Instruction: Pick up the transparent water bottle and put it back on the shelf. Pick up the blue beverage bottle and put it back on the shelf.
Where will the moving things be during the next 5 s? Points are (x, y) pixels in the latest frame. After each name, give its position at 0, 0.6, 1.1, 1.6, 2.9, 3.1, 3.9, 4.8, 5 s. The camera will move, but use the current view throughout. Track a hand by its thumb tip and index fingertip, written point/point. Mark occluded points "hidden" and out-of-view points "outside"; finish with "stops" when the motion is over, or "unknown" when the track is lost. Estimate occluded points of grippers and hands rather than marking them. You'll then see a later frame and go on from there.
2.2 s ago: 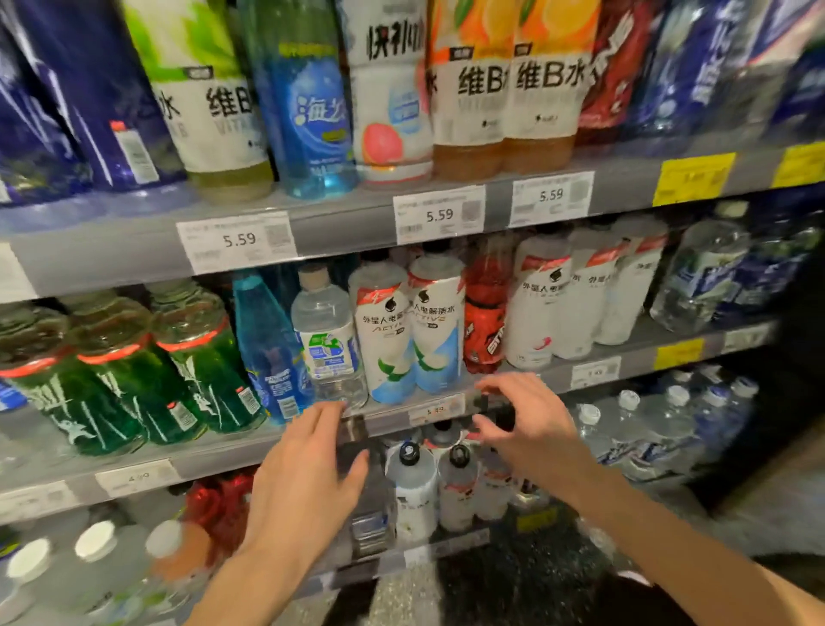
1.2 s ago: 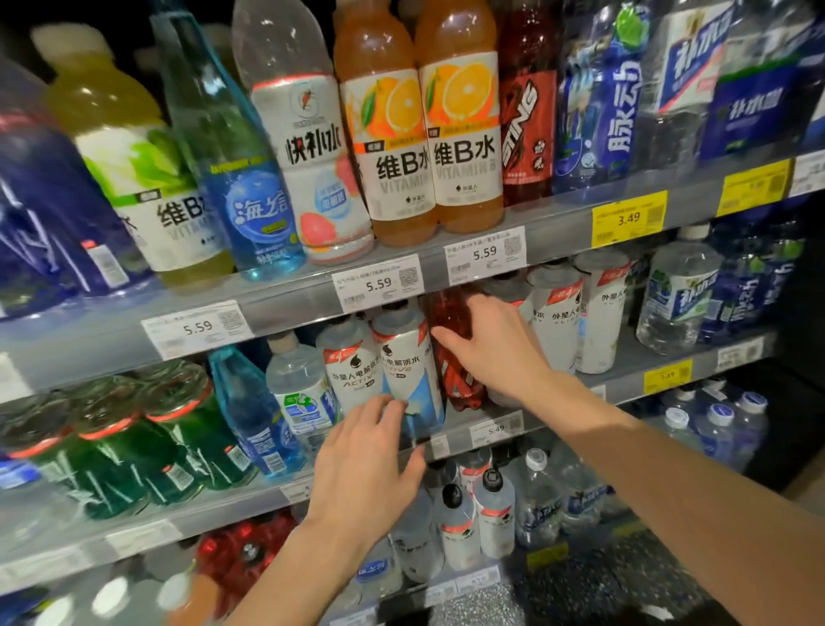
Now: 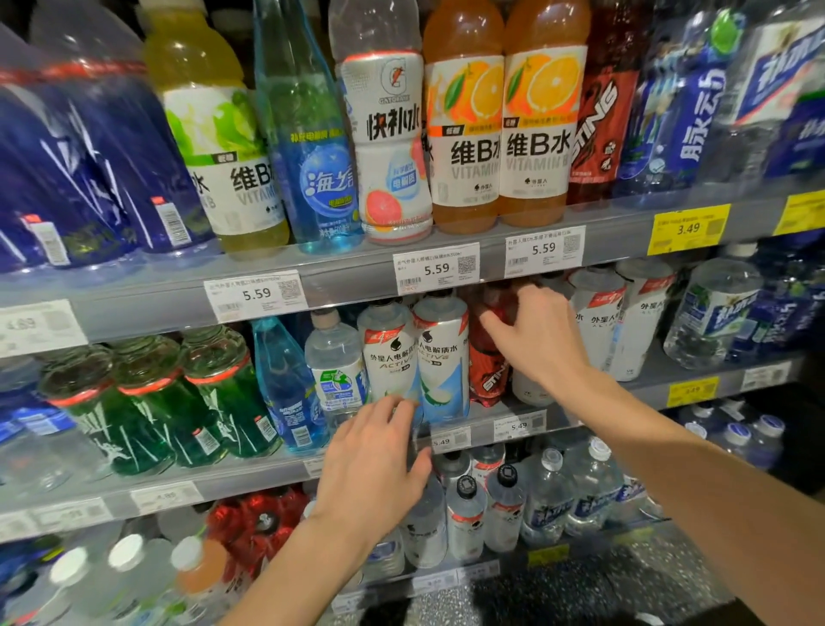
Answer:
red drink bottle with black cap: (489, 351) (451, 454) (276, 533) (267, 547) (290, 559) (290, 558) (305, 547) stops
left hand: (432, 435)/(419, 387) (300, 513)/(286, 463) outside/(127, 624) outside/(130, 606) (130, 614)/(127, 586) (121, 612)/(121, 581) (92, 608)/(91, 571) (43, 486)/(38, 423) (52, 416)/(40, 360)
right hand: (485, 306)/(515, 324) (403, 427)/(443, 424) (198, 533)/(241, 517) (187, 556)/(216, 531) (211, 565)/(218, 526) (207, 574)/(216, 524) (140, 599)/(145, 548) (81, 445)/(95, 360) (80, 383)/(95, 290)

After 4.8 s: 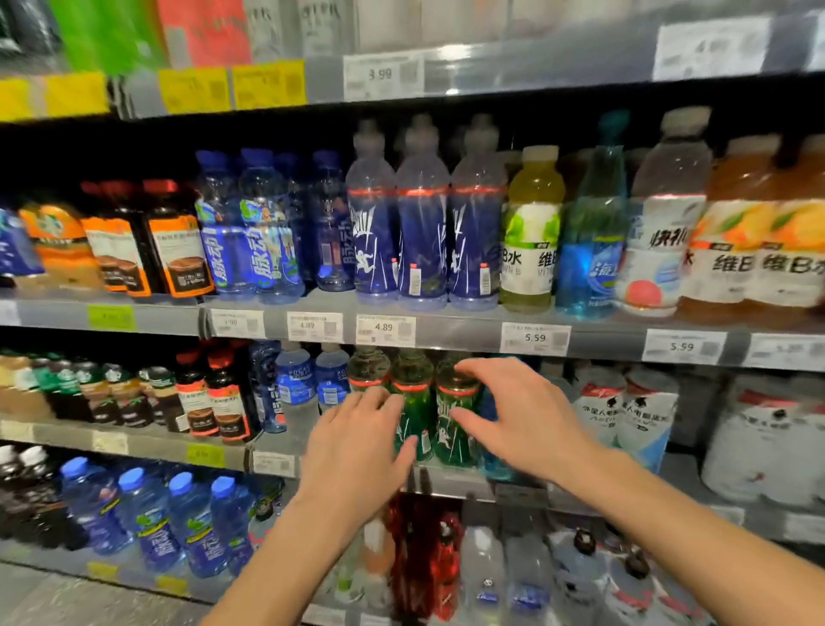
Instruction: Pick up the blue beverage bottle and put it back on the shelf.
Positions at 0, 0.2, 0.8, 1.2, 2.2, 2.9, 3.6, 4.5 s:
blue beverage bottle with teal cap: (594, 226) (594, 226) (594, 226) (594, 226) (587, 234) (641, 251) (617, 453) (617, 467)
transparent water bottle with green and blue label: (545, 425) (545, 425) (545, 425) (545, 425) (545, 425) (545, 425) (545, 425) (559, 445)
left hand: (421, 425)/(409, 386) (453, 382)/(436, 347) (568, 302)/(546, 268) (601, 281)/(581, 245) (658, 203)/(601, 167) (767, 219)/(714, 143) (556, 456)/(534, 412) (592, 455)/(565, 411)
right hand: (449, 405)/(452, 355) (477, 366)/(480, 313) (586, 291)/(593, 238) (638, 269)/(640, 243) (691, 209)/(723, 147) (660, 263)/(686, 177) (601, 466)/(621, 402) (601, 479)/(627, 431)

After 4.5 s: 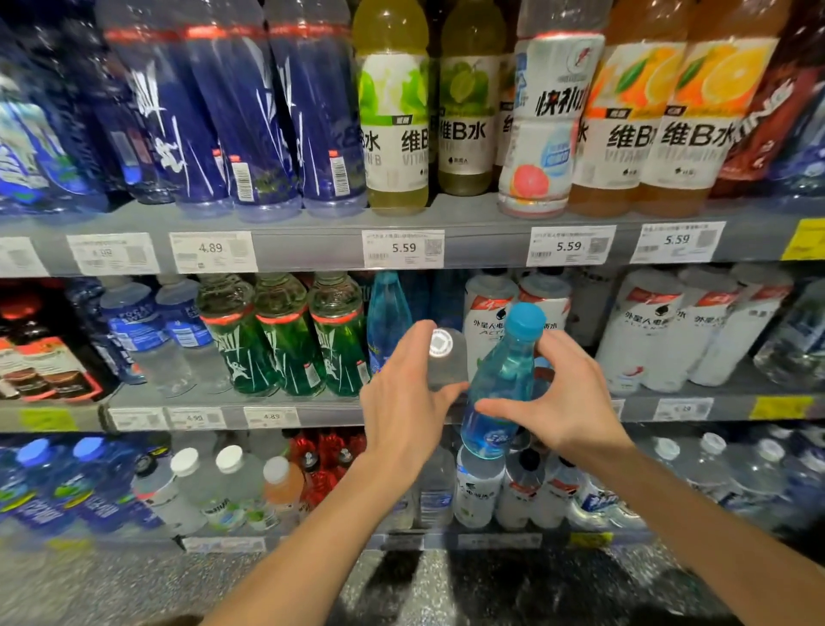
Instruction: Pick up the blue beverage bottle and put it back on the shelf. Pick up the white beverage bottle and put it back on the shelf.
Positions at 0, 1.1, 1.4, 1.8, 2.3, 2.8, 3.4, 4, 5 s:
blue beverage bottle with teal cap: (500, 385) (443, 336) (435, 337) (443, 336) stops
transparent water bottle with green and blue label: (445, 368) (313, 414) (317, 393) (371, 364) (684, 337) outside outside outside (791, 324)
left hand: (469, 379)/(439, 335) (353, 406)/(309, 348) (348, 379)/(303, 314) (387, 349)/(357, 270) (718, 327)/(698, 250) outside outside/(819, 349) (779, 401)/(777, 366) (734, 399)/(727, 369)
right hand: (474, 405)/(502, 351) (417, 349)/(459, 306) (431, 308)/(456, 312) (438, 326)/(428, 301) (657, 376)/(711, 305) outside outside (794, 337)/outside (761, 327)/outside

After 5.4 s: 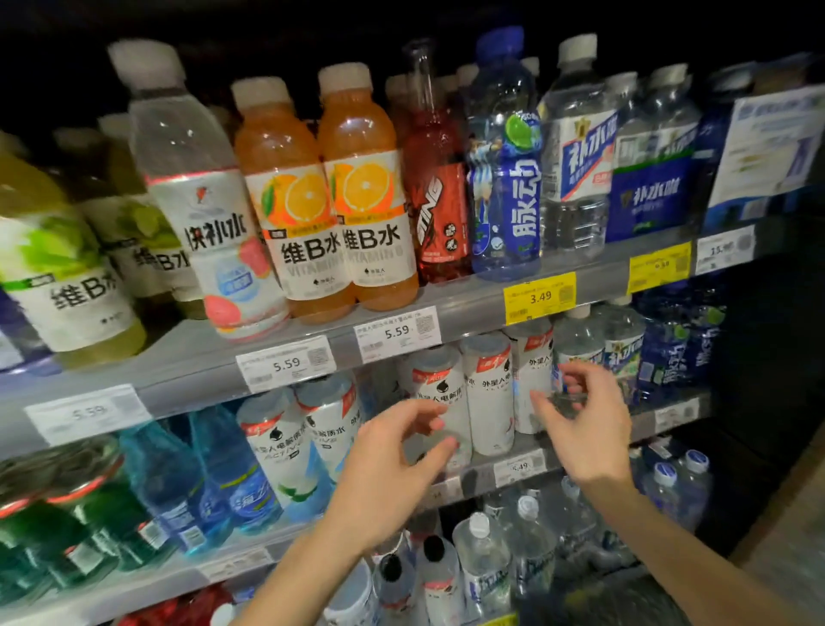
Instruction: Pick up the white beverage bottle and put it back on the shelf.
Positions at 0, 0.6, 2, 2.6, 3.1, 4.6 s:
white peach-label bottle with white cap: (206, 207) (206, 207) (170, 210) outside outside outside
left hand: (456, 438)/(451, 409) (196, 436)/(192, 388) (1, 400)/(4, 345) outside outside outside
right hand: (533, 393)/(558, 368) (294, 389)/(300, 347) (55, 198)/(117, 71) outside outside outside

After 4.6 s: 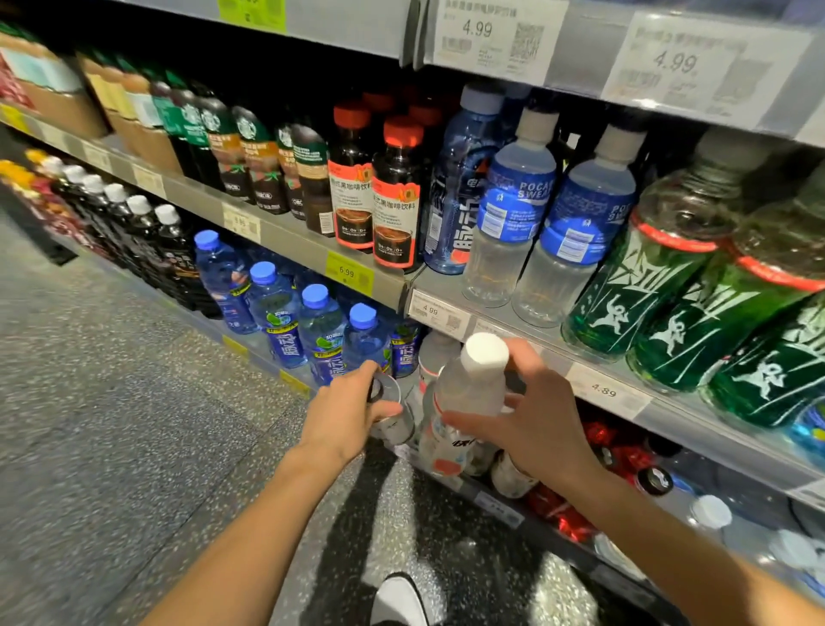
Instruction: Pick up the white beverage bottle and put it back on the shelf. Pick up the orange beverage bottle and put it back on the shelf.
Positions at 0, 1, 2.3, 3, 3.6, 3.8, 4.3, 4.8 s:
white peach-label bottle with white cap: (462, 407) (396, 393) hidden hidden hidden hidden hidden hidden
white electrolyte bottle with black cap: (391, 410) (326, 420) (673, 507) hidden hidden hidden hidden hidden
left hand: (405, 403)/(378, 376) (368, 394)/(326, 404) (710, 374)/(611, 350) unknown
right hand: (438, 414)/(471, 351) (397, 393)/(401, 354) (530, 485)/(565, 372) unknown

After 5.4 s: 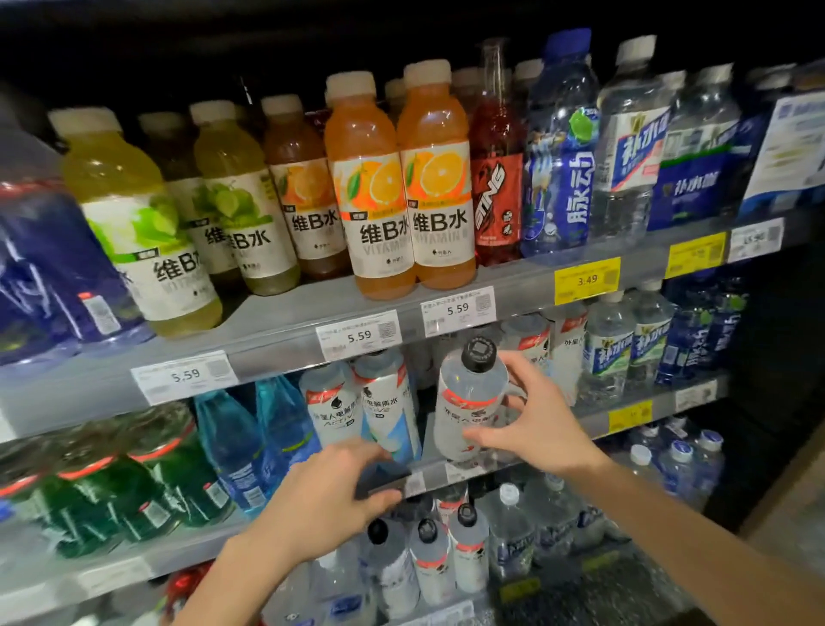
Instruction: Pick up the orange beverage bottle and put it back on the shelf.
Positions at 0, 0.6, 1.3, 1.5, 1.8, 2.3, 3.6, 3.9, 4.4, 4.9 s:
white electrolyte bottle with black cap: (469, 403) (428, 401) (424, 398) (423, 398) (413, 403) stops
left hand: (404, 488)/(394, 451) (378, 475)/(371, 441) (372, 473)/(367, 436) (369, 475)/(364, 437) (356, 479)/(350, 445) (297, 505)/(292, 463) outside (5, 447)/(9, 407) (104, 391)/(103, 355) (315, 293)/(282, 225)
right hand: (468, 432)/(475, 364) (431, 431)/(440, 366) (419, 411)/(456, 376) (420, 408)/(456, 361) (425, 403)/(459, 355) (382, 430)/(390, 408) (66, 395)/(77, 374) (107, 348)/(117, 328) (198, 299)/(213, 280) (398, 215)/(433, 176)

